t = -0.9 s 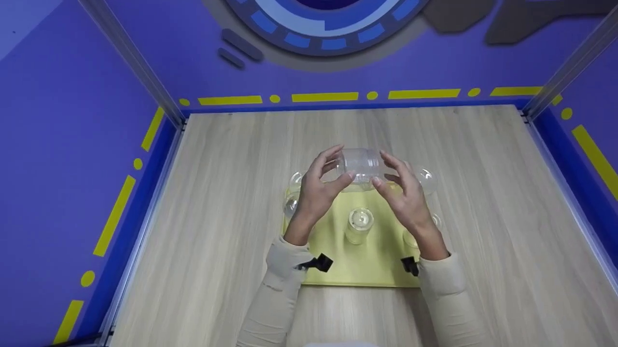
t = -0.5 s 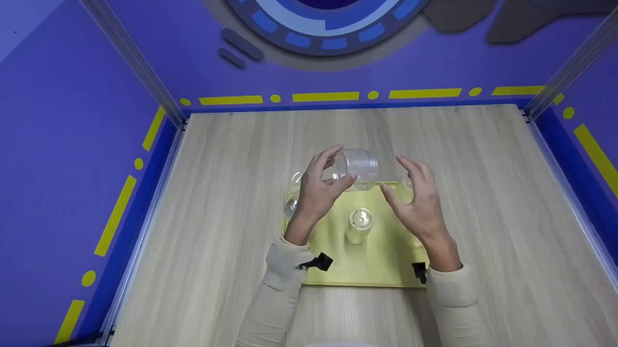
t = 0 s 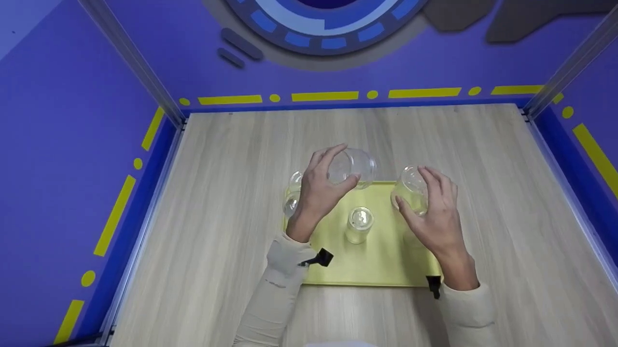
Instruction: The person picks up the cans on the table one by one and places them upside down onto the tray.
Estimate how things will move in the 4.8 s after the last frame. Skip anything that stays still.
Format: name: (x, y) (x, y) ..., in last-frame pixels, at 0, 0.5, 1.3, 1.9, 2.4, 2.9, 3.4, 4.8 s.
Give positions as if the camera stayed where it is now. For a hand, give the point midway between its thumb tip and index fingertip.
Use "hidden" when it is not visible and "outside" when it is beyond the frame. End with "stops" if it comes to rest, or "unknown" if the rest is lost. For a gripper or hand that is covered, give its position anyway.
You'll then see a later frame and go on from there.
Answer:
large clear plastic can: (352, 167) (353, 167) (354, 168) (352, 170) (351, 170) (352, 170) (354, 171) (358, 180)
left hand: (355, 164) (357, 163) (365, 164) (366, 166) (366, 166) (367, 165) (369, 168) (374, 177)
right hand: (411, 187) (427, 199) (442, 218) (446, 230) (440, 241) (438, 245) stops

